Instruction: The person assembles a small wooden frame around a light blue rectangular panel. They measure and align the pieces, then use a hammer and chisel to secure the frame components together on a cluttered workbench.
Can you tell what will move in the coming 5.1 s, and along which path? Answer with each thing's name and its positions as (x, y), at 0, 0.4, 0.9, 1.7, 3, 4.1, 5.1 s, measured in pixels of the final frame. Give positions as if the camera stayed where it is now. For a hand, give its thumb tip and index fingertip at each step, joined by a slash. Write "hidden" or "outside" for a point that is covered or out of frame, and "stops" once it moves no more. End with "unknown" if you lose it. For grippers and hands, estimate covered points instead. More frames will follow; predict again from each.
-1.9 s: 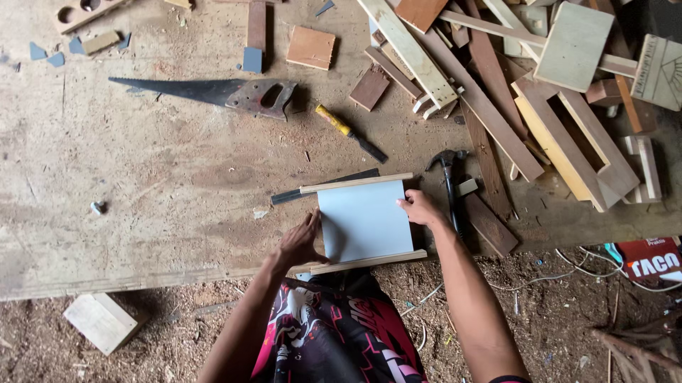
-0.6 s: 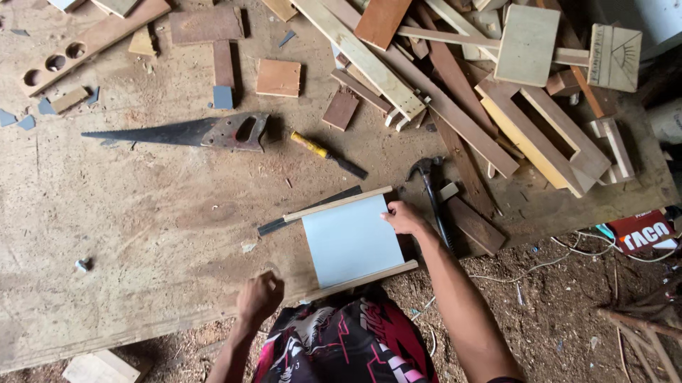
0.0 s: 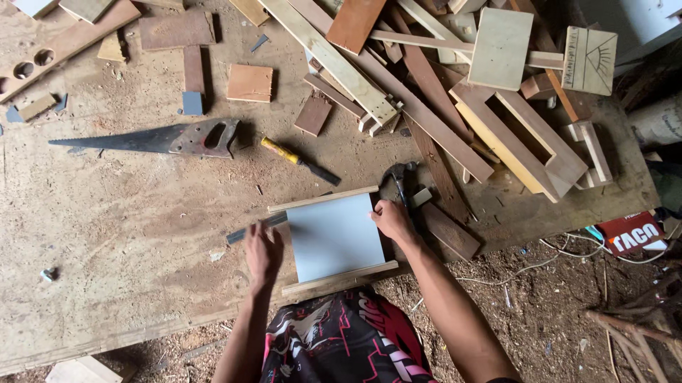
light blue panel with wooden side rails: (335, 237) (349, 230) (350, 230) (347, 229) (345, 234) stops
steel ruler: (277, 219) (297, 206) (286, 210) (302, 232) (298, 248) stops
left hand: (275, 225)/(269, 223) (275, 219)/(265, 212) (264, 217)/(261, 206) (311, 259)/(307, 257) (311, 265)/(310, 271) (310, 266)/(310, 269) (310, 267)/(312, 262)
right hand: (369, 213)/(376, 214) (374, 197)/(374, 173) (373, 192)/(368, 183) (369, 193)/(367, 184) (306, 243)/(304, 218) stops

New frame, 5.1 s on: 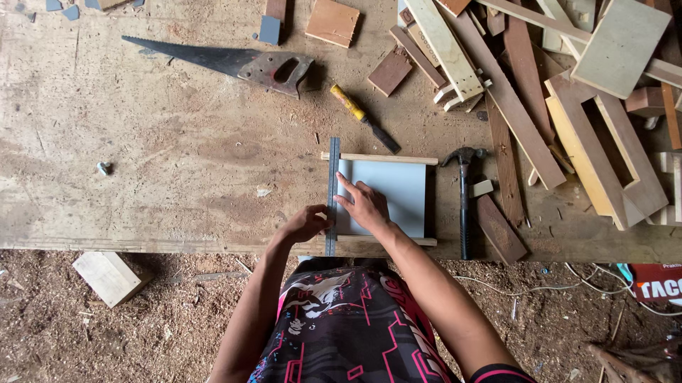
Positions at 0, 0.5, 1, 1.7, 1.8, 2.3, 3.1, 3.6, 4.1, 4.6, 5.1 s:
steel ruler: (332, 196) (334, 198) (334, 210) (336, 215) (337, 212) (335, 212) (336, 209) (336, 207) (338, 206) stops
right hand: (335, 199)/(339, 173) (335, 202)/(339, 177) (335, 210)/(337, 179) (338, 212)/(340, 179) (338, 211)/(340, 180) (338, 211)/(340, 179) (337, 208)/(339, 177) (336, 204)/(340, 173) (339, 202)/(342, 174) (335, 170)/(340, 167) (322, 141)/(330, 144)

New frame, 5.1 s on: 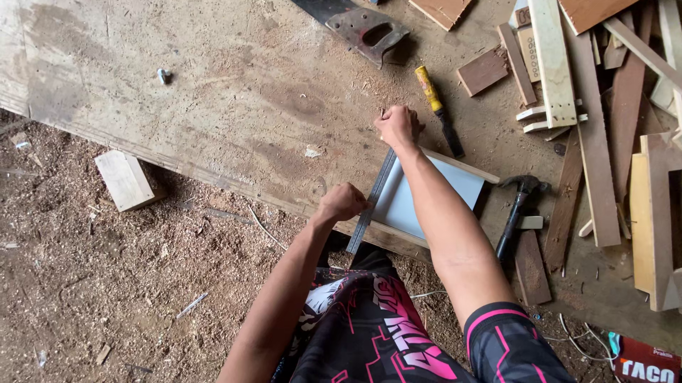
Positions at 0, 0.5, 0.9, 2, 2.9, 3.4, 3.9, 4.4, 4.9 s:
steel ruler: (373, 196) (373, 201) (373, 198) (375, 193) (371, 187) (362, 188) (342, 184) (370, 127) (381, 81)
left hand: (370, 206)/(368, 206) (371, 210)/(367, 210) (370, 208)/(369, 208) (371, 205)/(369, 205) (369, 200)/(368, 199) (362, 201)/(368, 190) (369, 185)/(355, 187) (398, 138)/(381, 142) (395, 94)/(389, 82)
right hand: (376, 118)/(383, 124) (380, 118)/(383, 122) (407, 192)/(403, 201) (376, 230)/(379, 236) (409, 229)/(413, 236) (451, 218)/(455, 220) (444, 218)/(451, 221) (485, 204)/(489, 207) (502, 199)/(510, 196)

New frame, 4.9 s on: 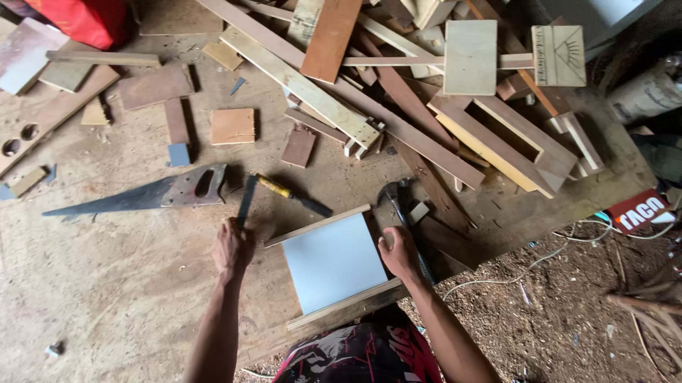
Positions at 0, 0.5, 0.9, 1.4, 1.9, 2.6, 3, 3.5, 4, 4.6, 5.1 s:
light blue panel with wooden side rails: (334, 263) (334, 263) (334, 263) (334, 263) (334, 263) (333, 283) (335, 279) (292, 260) (279, 264) stops
steel ruler: (242, 218) (232, 227) stops
long pinkish-brown wooden strip: (350, 95) (350, 95) (350, 95) (349, 83) (368, 100) (344, 137) (293, 156) (241, 184) (157, 210) (146, 228) (152, 221)
left hand: (246, 230)/(237, 224) (302, 230)/(289, 219) (409, 242)/(389, 213) (421, 241)/(399, 217) (409, 243)/(397, 220) (345, 328)/(324, 317) (326, 339)/(326, 329) (310, 313)/(299, 307) (273, 285)/(284, 286) (257, 295)/(263, 297) (260, 290)/(267, 299)
right hand: (381, 238)/(387, 231) (391, 240)/(393, 234) (429, 214)/(430, 208) (444, 176)/(460, 150) (444, 177)/(433, 192) (436, 236)/(411, 260) (401, 252)/(381, 271) (338, 292)/(342, 288) (323, 317)/(328, 306) (295, 331)/(302, 327) (297, 328)/(303, 326)

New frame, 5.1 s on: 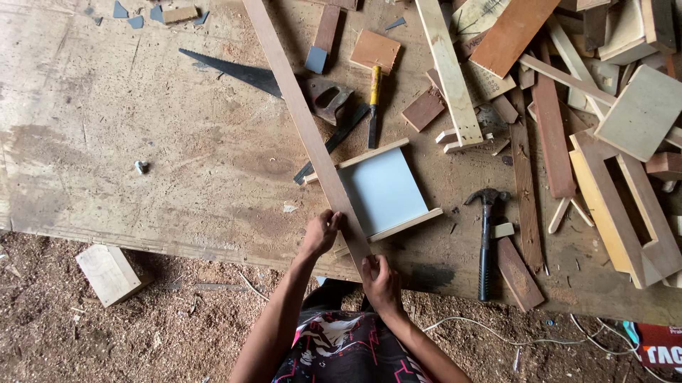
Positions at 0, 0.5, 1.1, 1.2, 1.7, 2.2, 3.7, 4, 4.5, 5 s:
light blue panel with wooden side rails: (377, 194) (377, 194) (377, 194) (377, 194) (377, 194) (388, 197) (375, 189) (377, 195) (382, 203) (389, 186)
long pinkish-brown wooden strip: (295, 100) (301, 100) (313, 80) (315, 69) (497, 53) (531, 68) (525, 110) stops
left hand: (337, 213)/(336, 224) (338, 211)/(334, 211) (337, 202)/(326, 212) (345, 205)/(329, 211) (329, 182)/(317, 169) (341, 174)/(341, 166) (334, 187)/(334, 179) (335, 183)/(331, 181) (329, 186)/(334, 190) (311, 187)/(331, 186)
right hand: (364, 260)/(367, 262) (358, 265)/(367, 258) (376, 269)/(390, 256) (380, 264)/(396, 254) (457, 239)/(484, 236) (467, 225)/(498, 224) (420, 202)/(420, 194) (423, 204)/(422, 202) (433, 212)/(438, 201) (429, 221)/(426, 217)

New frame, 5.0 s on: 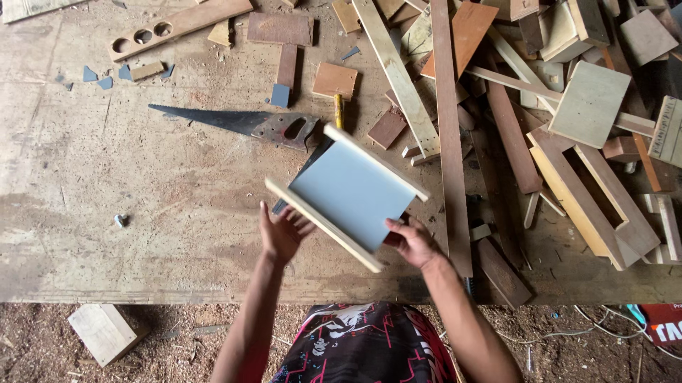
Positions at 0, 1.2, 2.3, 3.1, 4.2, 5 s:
light blue panel with wooden side rails: (350, 196) (356, 197) (328, 208) stops
long pinkish-brown wooden strip: (449, 109) (449, 109) (451, 94) (482, 75) (510, 73) (508, 76)
wooden box with rectangular slot: (591, 195) (591, 195) (591, 195) (591, 195) (577, 180) (610, 165)
left hand: (277, 208)/(297, 205) (307, 205)/(318, 211) (284, 197)/(286, 191) (435, 219)/(427, 211) (470, 226)/(457, 214) (470, 224)/(459, 216)
right hand: (386, 221)/(386, 219) (420, 221)/(420, 227) (419, 212)/(449, 202) (445, 214)/(446, 212) (531, 200)/(551, 186) (603, 203)/(598, 193)

